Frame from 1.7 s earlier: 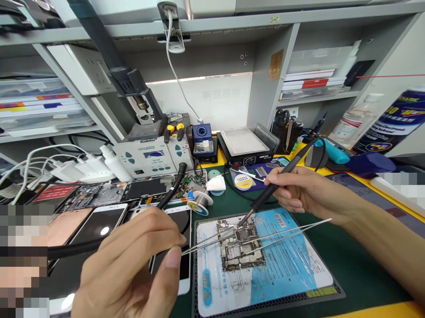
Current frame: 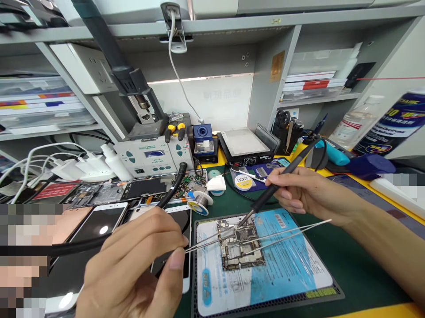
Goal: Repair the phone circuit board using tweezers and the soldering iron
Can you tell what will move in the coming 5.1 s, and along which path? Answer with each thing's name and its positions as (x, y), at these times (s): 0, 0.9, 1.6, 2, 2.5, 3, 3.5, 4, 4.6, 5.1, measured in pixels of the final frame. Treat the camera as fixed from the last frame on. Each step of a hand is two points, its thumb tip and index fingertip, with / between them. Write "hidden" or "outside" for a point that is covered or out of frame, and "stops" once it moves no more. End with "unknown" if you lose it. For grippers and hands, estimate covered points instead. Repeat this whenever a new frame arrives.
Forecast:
black soldering iron: (278, 181) (279, 181) (280, 183) (285, 176) (325, 183) (322, 180) (321, 174) stops
metal tweezers: (199, 245) (201, 245) (202, 244) (202, 243) (202, 240) (202, 249) (200, 240) (196, 243) (196, 234) (196, 228)
long silver tweezers: (286, 233) (286, 233) (286, 233) (286, 233) (286, 233) (276, 237) (274, 235) (271, 234) stops
left hand: (170, 245)/(186, 253) (204, 264)/(198, 259) (177, 245)/(193, 257) (189, 247)/(201, 245) (191, 245)/(187, 262) (191, 249)/(192, 268) (185, 249)/(201, 231) (190, 249)/(197, 243) (201, 233)/(203, 235) (194, 226)/(188, 228)
right hand: (268, 178)/(284, 192) (266, 177)/(289, 194) (267, 177)/(288, 192) (279, 164)/(272, 177) (279, 179)/(272, 191) (283, 170)/(276, 180) (283, 165)/(279, 175) stops

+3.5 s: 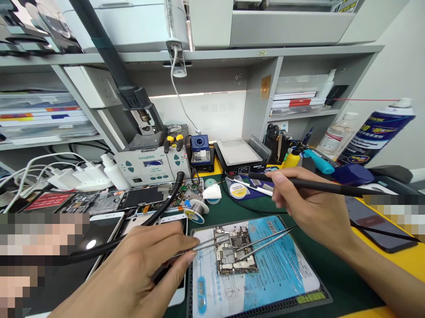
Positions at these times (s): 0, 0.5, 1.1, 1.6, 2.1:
metal tweezers: (196, 247) (192, 251) (192, 241) (192, 235) (189, 239)
left hand: (181, 256)/(197, 239) (186, 256)/(193, 251) (196, 240)/(199, 243) (190, 233)/(184, 236) (192, 240)/(189, 245)

